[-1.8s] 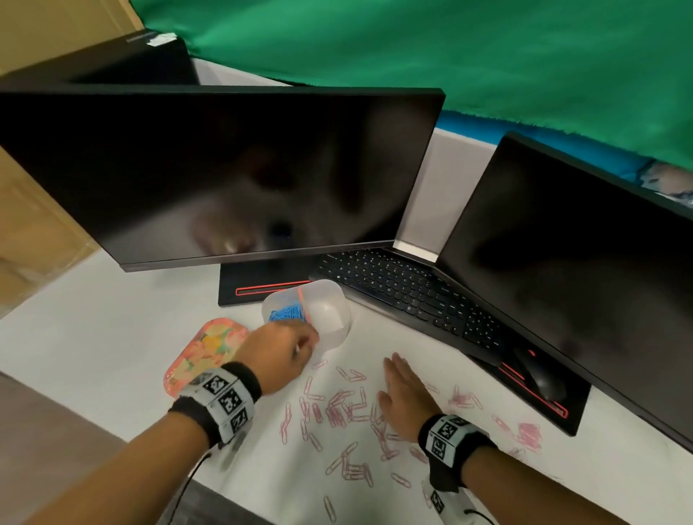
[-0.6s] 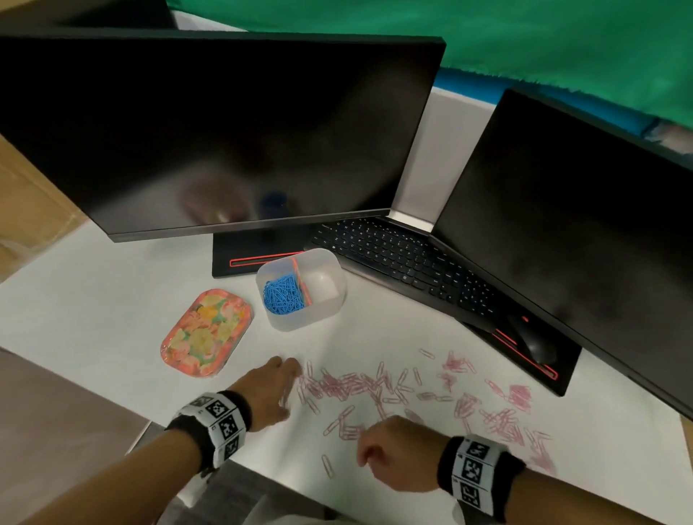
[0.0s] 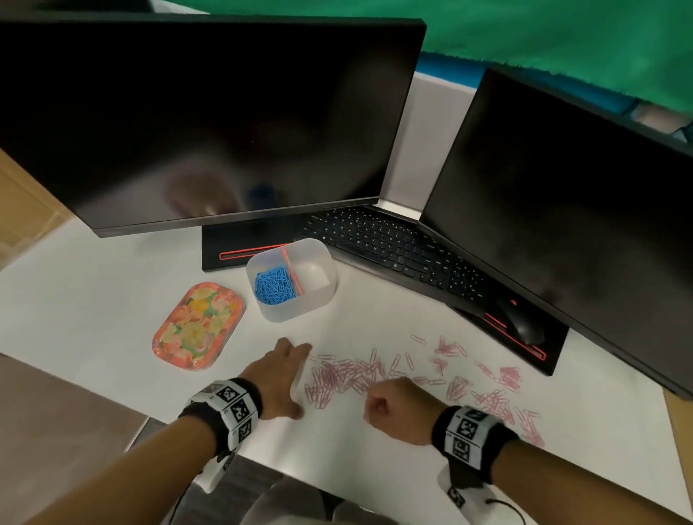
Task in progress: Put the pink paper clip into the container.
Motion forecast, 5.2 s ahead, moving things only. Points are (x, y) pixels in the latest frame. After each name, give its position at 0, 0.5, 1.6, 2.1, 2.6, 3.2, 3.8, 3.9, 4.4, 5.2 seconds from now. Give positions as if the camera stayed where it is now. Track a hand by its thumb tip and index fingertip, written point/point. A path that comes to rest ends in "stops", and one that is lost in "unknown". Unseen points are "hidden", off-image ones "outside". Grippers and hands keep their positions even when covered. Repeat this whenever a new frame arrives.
pile of pink paper clips: (341, 377) (359, 377) (361, 383) (361, 383) (361, 383) (361, 383) (339, 395) (362, 400) (364, 403) (375, 391)
small bunch of pink paper clips: hidden hidden (397, 366) (393, 346) (335, 267) (313, 275) stops
left hand: (306, 413)/(310, 341) (341, 391)/(347, 360) (336, 347)/(348, 345) (309, 263)/(317, 259) (298, 323)/(304, 320) (326, 392)/(335, 344) (325, 398)/(332, 350) (330, 404)/(346, 362) (331, 414)/(349, 370) (369, 405)/(369, 377)
right hand: (368, 414)/(377, 419) (383, 409)/(383, 410) (395, 368)/(383, 365) (388, 348)/(379, 343) (337, 267)/(326, 270) (322, 260)/(313, 251) (369, 404)/(347, 375) (388, 391)/(369, 355) (391, 404)/(372, 365) (374, 391)/(371, 376)

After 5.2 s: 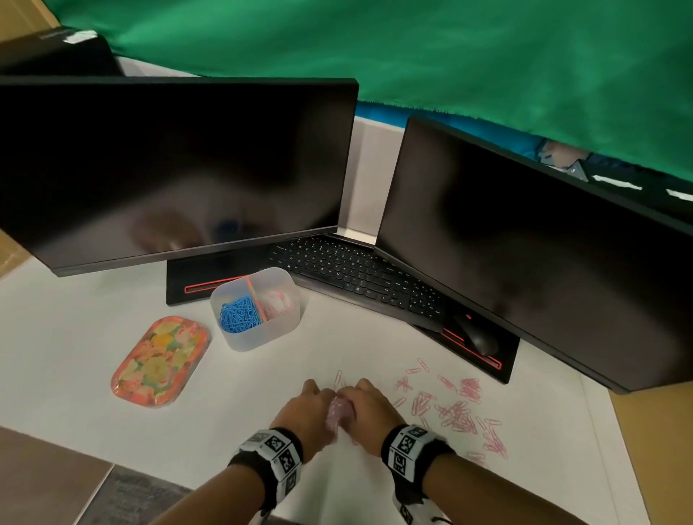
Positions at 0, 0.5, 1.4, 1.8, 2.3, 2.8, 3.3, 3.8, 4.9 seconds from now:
left hand: (335, 427)/(335, 398) (317, 401)/(325, 401) (281, 295)/(277, 277) (266, 330)/(272, 326) (303, 398)/(317, 362) (314, 420)/(336, 394) (328, 426)/(333, 403) (326, 411)/(329, 414) (281, 287)/(284, 292)
right hand: (340, 412)/(337, 397) (352, 405)/(350, 406) (319, 326)/(316, 327) (281, 284)/(276, 285) (350, 341)/(339, 330) (367, 425)/(337, 405) (353, 439)/(352, 408) (353, 412)/(348, 408) (354, 406)/(354, 405)

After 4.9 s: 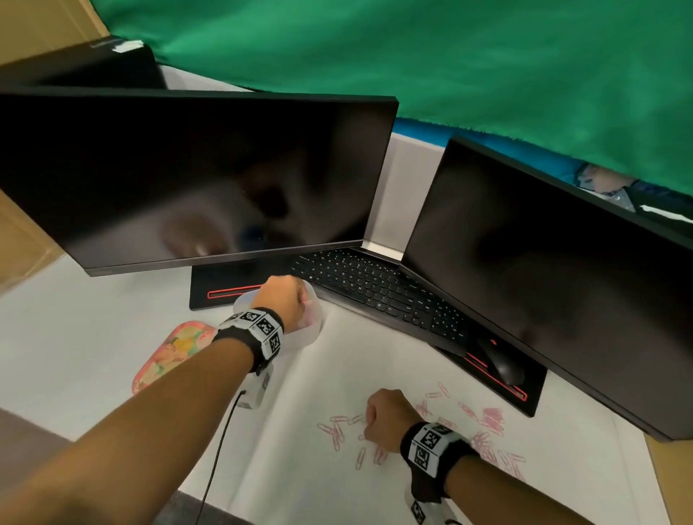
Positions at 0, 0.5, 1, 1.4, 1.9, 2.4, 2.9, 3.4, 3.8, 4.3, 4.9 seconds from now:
pile of pink paper clips: (344, 433) (344, 433) (344, 433) (368, 447) (370, 453) (371, 439) (374, 380) (304, 307) (300, 315) stops
left hand: (305, 300)/(307, 306) (282, 333)/(291, 335) (316, 421)/(328, 402) (359, 436)/(359, 440) (363, 453)/(363, 438) (363, 442)/(354, 432) (325, 371)/(330, 379) (269, 312)/(284, 313) (319, 394)/(330, 389) (339, 443)/(338, 439) (332, 423)/(337, 430)
right hand: (371, 428)/(371, 428) (316, 315)/(313, 314) (360, 348)/(343, 339) (391, 453)/(365, 436) (380, 454)/(378, 450) (380, 434)/(381, 437) (377, 384)/(373, 390) (315, 307)/(313, 313) (319, 309)/(314, 301) (384, 432)/(379, 438) (382, 476)/(369, 474)

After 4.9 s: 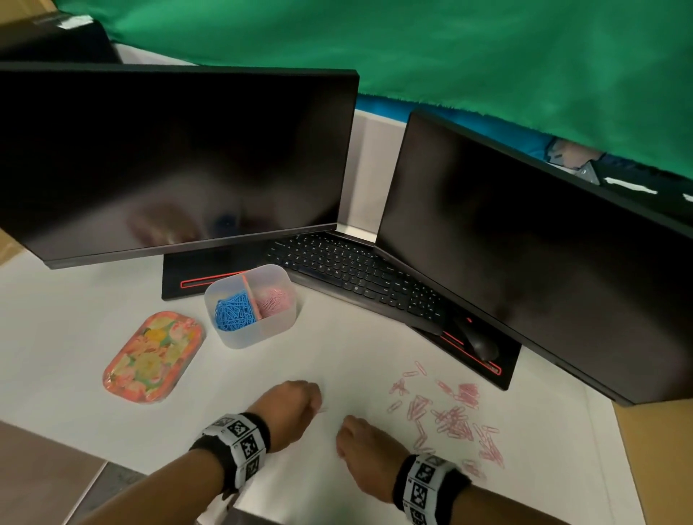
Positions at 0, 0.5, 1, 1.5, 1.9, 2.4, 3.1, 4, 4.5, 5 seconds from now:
pile of pink paper clips: (454, 419) (454, 419) (454, 419) (454, 419) (422, 406) (428, 421) (439, 427) (432, 437) (419, 427) (406, 426)
left hand: (308, 405)/(314, 412) (278, 298)/(282, 301) (257, 317)/(264, 318) (304, 359)/(313, 356) (357, 388)/(370, 368) (398, 405)/(416, 368) (421, 405)/(431, 364) (400, 463)/(407, 394) (413, 424)/(409, 415) (381, 405)/(385, 407)
right hand: (358, 454)/(346, 453) (358, 455)/(337, 439) (284, 300)/(273, 299) (333, 358)/(334, 331) (438, 402)/(462, 378) (441, 432)/(469, 400) (457, 420)/(477, 390) (471, 487)/(481, 433) (421, 426)/(418, 425) (423, 427)/(420, 425)

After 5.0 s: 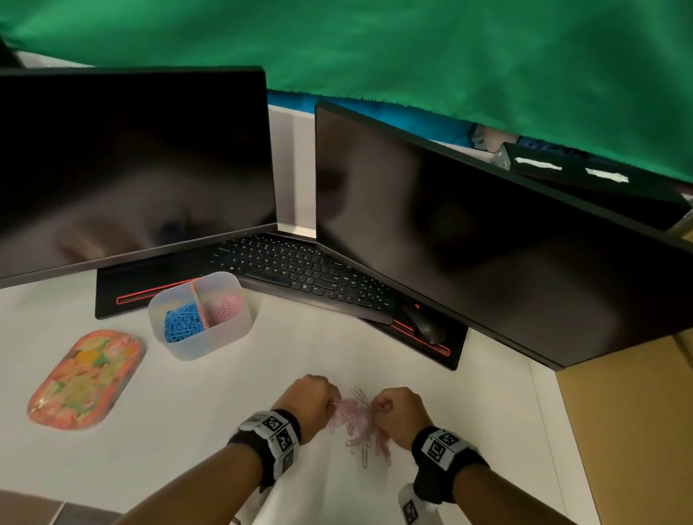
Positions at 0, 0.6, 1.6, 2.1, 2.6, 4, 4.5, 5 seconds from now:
pile of pink paper clips: (355, 417) (338, 416) (338, 416) (329, 410) (353, 431) (327, 416) (310, 362) (230, 291)
left hand: (330, 399)/(336, 401) (230, 299)/(233, 306) (241, 364)/(254, 356) (297, 441)/(328, 403) (322, 420)/(348, 378) (306, 404)/(313, 403) (236, 307)/(240, 310) (191, 298)/(201, 289)
right hand: (375, 415)/(370, 414) (326, 368)/(327, 365) (289, 310)/(285, 313) (352, 429)/(333, 394) (386, 451)/(388, 424) (336, 415)/(334, 416) (301, 373)/(303, 375) (229, 297)/(225, 291)

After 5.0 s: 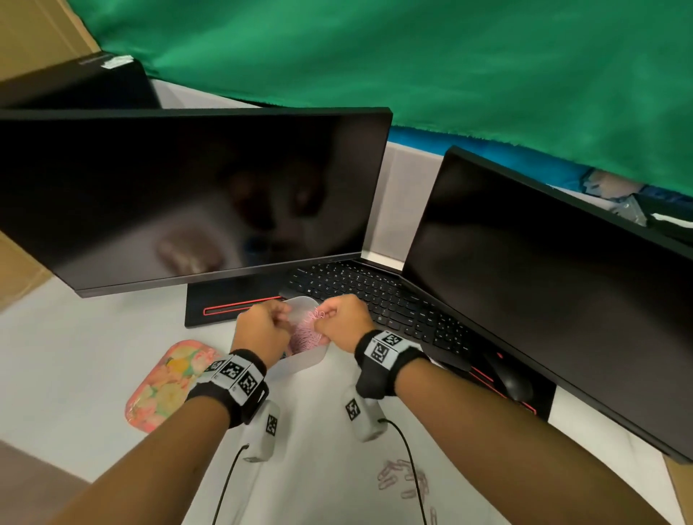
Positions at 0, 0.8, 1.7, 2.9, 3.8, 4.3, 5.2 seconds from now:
pile of pink paper clips: (314, 318) (304, 335) (304, 335) (304, 335) (304, 335) (304, 335) hidden
small bunch of pink paper clips: (401, 477) (401, 477) (402, 468) (318, 323) hidden hidden hidden
left hand: (280, 323)/(290, 314) (369, 470)/(375, 439) (386, 471)/(388, 457) (282, 343)/(293, 344) (386, 448)/(390, 443) (378, 458)/(378, 449) (316, 325)/(318, 329)
right hand: (316, 326)/(313, 320) (420, 462)/(399, 432) (415, 468)/(414, 469) (322, 325)/(317, 326) (440, 486)/(424, 484) (425, 476)/(413, 477) (387, 425)/(375, 426)

